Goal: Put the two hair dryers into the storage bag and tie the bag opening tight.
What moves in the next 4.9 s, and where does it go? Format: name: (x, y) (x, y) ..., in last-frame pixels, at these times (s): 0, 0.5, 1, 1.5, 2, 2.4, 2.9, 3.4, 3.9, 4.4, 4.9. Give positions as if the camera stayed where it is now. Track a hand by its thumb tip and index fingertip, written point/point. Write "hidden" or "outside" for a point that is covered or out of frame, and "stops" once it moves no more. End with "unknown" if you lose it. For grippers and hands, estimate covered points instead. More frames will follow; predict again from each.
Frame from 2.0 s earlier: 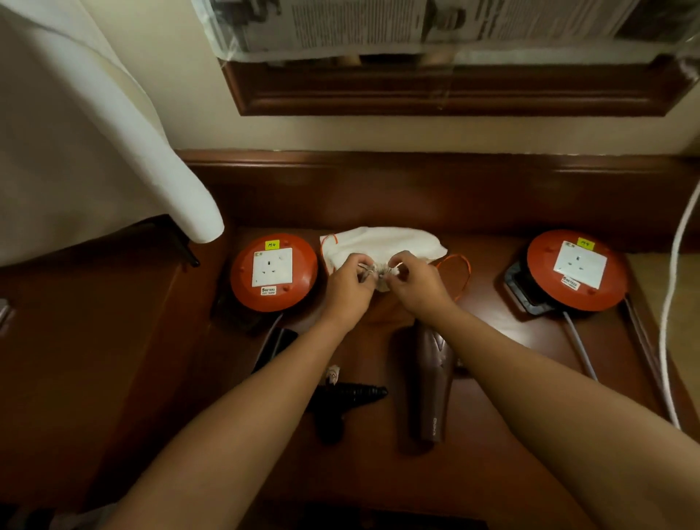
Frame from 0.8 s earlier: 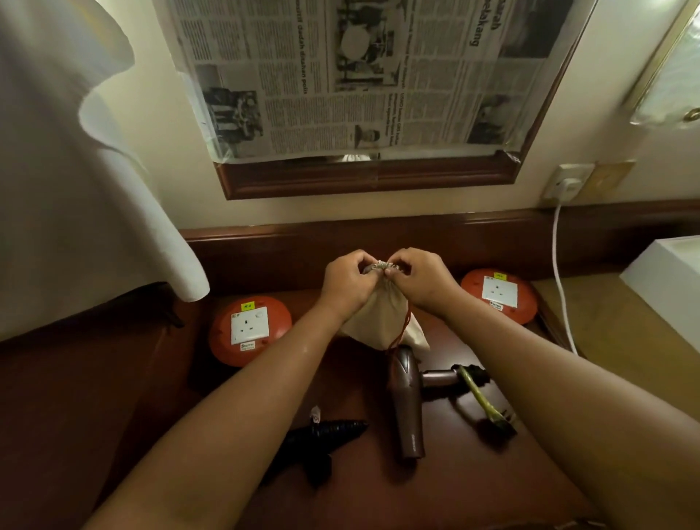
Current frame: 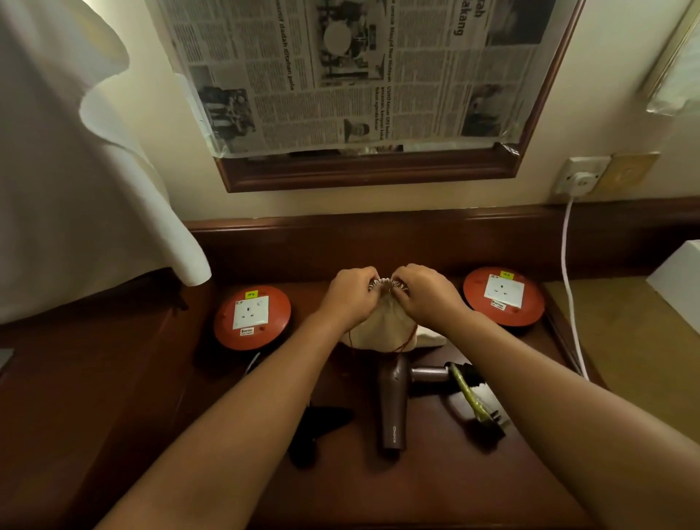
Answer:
white drawstring storage bag: (385, 326) (382, 320) (381, 316) (376, 311) (386, 321) (383, 316) (386, 328) (383, 341) (369, 323) (377, 319) (380, 319)
left hand: (384, 281)/(378, 287) (369, 277)/(364, 275) (355, 273)/(349, 283) (339, 269)/(345, 283) (362, 273)/(367, 287) (344, 267)/(353, 276) (372, 270)/(376, 283) (384, 264)/(386, 273) (343, 279)/(336, 272) (366, 265)/(371, 274) (341, 280)/(342, 286)
right hand: (392, 284)/(391, 280) (395, 272)/(393, 276) (408, 267)/(404, 272) (421, 261)/(422, 262) (421, 276)/(415, 276) (435, 261)/(432, 261) (434, 270)/(429, 263) (411, 274)/(402, 266) (442, 272)/(432, 279) (406, 275)/(404, 273) (395, 288)/(395, 269)

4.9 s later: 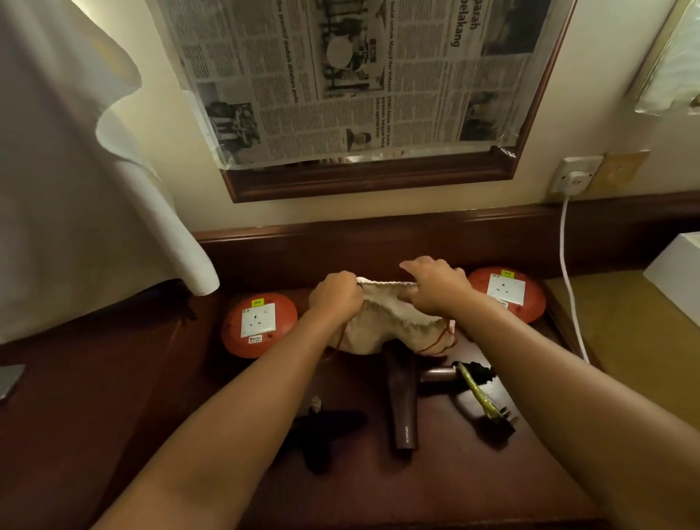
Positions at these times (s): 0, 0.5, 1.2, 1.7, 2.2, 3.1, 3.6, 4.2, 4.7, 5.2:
white drawstring storage bag: (389, 321) (388, 314) (385, 307) (383, 308) (378, 300) (383, 270) (381, 327) (394, 327) stops
metallic mauve hair dryer: (402, 382) (402, 382) (402, 382) (402, 382) (402, 382) (402, 382) (402, 382) (422, 373) (432, 374) (488, 388)
left hand: (350, 284)/(351, 290) (324, 300)/(324, 287) (287, 287)/(291, 282) (288, 279)/(287, 282) (275, 279)/(275, 277) (287, 294)/(297, 279) (316, 380)/(316, 372) (396, 403)/(379, 395) (409, 410)/(377, 400) (438, 431)/(430, 423)
right hand: (404, 290)/(402, 272) (426, 266)/(424, 278) (460, 269)/(448, 273) (442, 278)/(433, 269) (463, 254)/(456, 255) (477, 270)/(473, 258) (462, 365)/(461, 366) (468, 375)/(471, 351) (471, 386)/(460, 365) (521, 444)/(519, 421)

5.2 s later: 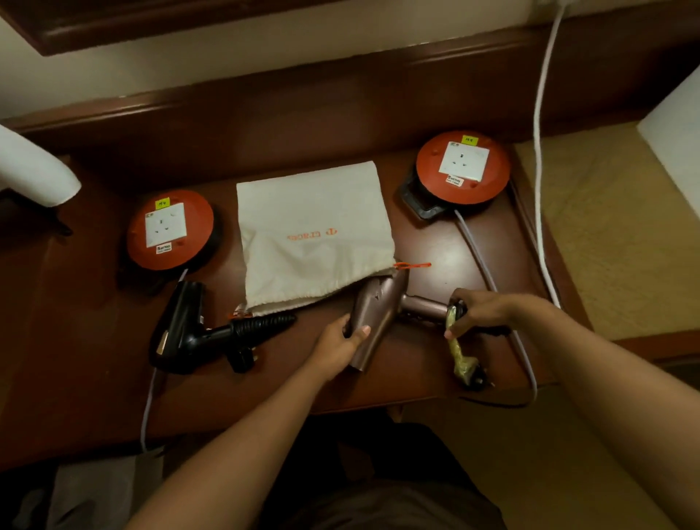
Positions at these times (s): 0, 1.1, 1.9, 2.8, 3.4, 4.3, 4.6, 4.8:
white drawstring storage bag: (315, 236) (315, 236) (315, 236) (271, 239) (246, 233) (275, 234) (282, 233) (288, 231)
metallic mauve hair dryer: (382, 306) (370, 217) (298, 205) (199, 329) (221, 292) (292, 287) (318, 294) (323, 288)
left hand: (365, 329)/(361, 320) (325, 234)/(325, 219) (286, 299)/(282, 272) (256, 254)/(259, 267) (239, 256)/(246, 252) (273, 297)/(279, 294) (298, 306)/(295, 275) (312, 289)/(318, 252)
right hand: (447, 337)/(452, 312) (440, 282)/(438, 272) (374, 284)/(371, 251) (340, 340)/(324, 310) (341, 310)/(320, 278) (321, 294)/(344, 270) (379, 338)/(391, 315) (395, 314)/(394, 304)

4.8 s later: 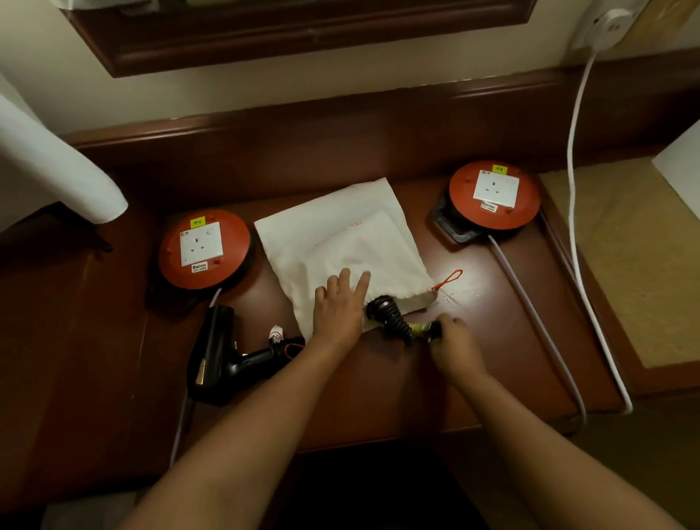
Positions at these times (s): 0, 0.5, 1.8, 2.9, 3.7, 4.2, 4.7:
metallic mauve hair dryer: (382, 309) (411, 299) (379, 288) hidden hidden hidden hidden
left hand: (354, 311)/(361, 274) (382, 285)/(385, 282) (299, 317)/(294, 311) (325, 316)/(319, 281) (325, 295)/(315, 286) (292, 246)/(291, 247) (281, 264)/(284, 277)
right hand: (438, 337)/(436, 328) (417, 313)/(430, 299) (389, 308)/(397, 294) (404, 299)/(404, 291) (391, 290)/(396, 284) (368, 262)/(375, 250) (397, 266)/(398, 259)

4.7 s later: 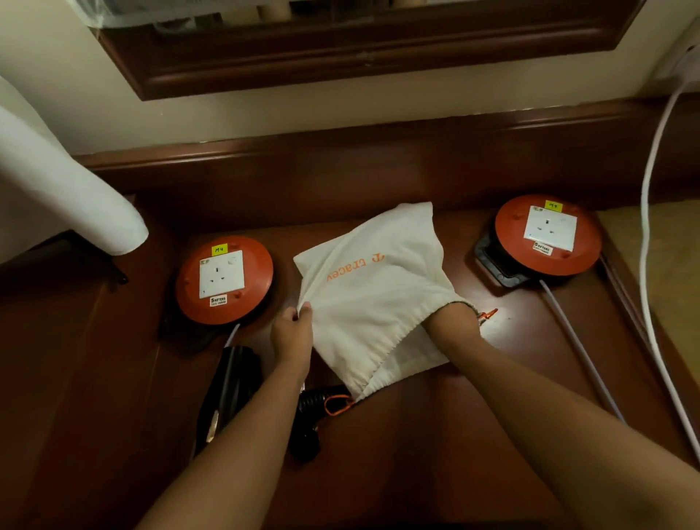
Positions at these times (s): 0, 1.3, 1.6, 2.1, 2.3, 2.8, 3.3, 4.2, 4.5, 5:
white drawstring storage bag: (374, 293) (389, 297) (391, 298) (393, 307) (386, 323) (358, 331) stops
black hair dryer: (227, 404) (227, 404) (227, 404) (227, 404) (227, 404) (241, 407) (241, 416) (232, 344) (301, 321) (380, 336)
left hand: (307, 303)/(310, 318) (379, 407)/(385, 380) (364, 400)/(361, 369) (306, 391)/(319, 367) (293, 394)/(293, 367) (226, 406)/(194, 405) (227, 426)/(214, 424) (197, 352)/(201, 350) (250, 313)/(271, 328) (319, 376)/(314, 351)
right hand: (437, 312)/(436, 302) (479, 325)/(486, 331) (481, 322)/(477, 322) (502, 371)/(504, 380) (487, 390)/(491, 399) (295, 452)/(304, 422) (283, 451)/(284, 397) (282, 428)/(299, 364) (351, 415)/(374, 370) (436, 445)/(455, 403)

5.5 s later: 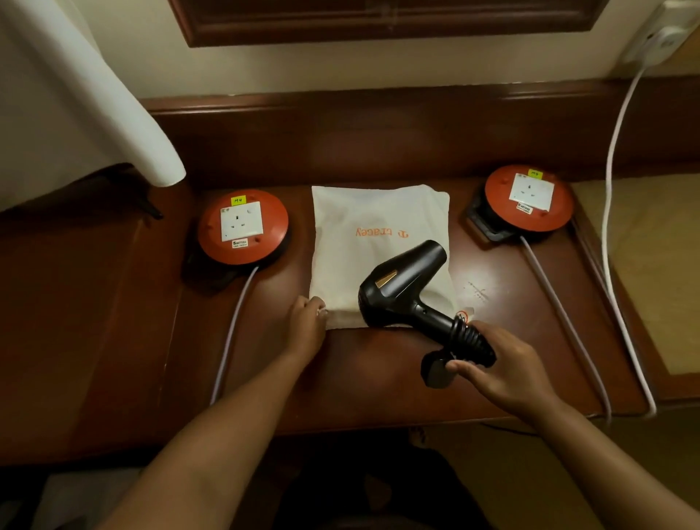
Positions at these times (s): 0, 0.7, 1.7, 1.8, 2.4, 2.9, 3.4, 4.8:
white drawstring storage bag: (377, 246) (393, 252) (394, 229) (389, 228) (376, 224) (375, 229) (368, 235) (343, 236)
black hair dryer: (396, 293) (366, 357) (376, 293) (378, 289) (381, 290) (363, 308) (356, 312) (377, 297)
left hand: (320, 312)/(321, 311) (344, 271)/(332, 298) (317, 302)/(319, 299) (315, 299)/(317, 294) (323, 318)/(329, 311) (321, 286)/(326, 292) (307, 315)/(300, 297) (292, 343)/(296, 328)
right hand: (449, 366)/(465, 320) (443, 406)/(440, 352) (375, 310)/(389, 273) (373, 304)/(389, 271) (370, 295)/(411, 282) (380, 324)/(389, 307) (379, 325)/(396, 311) (364, 297)/(382, 284)

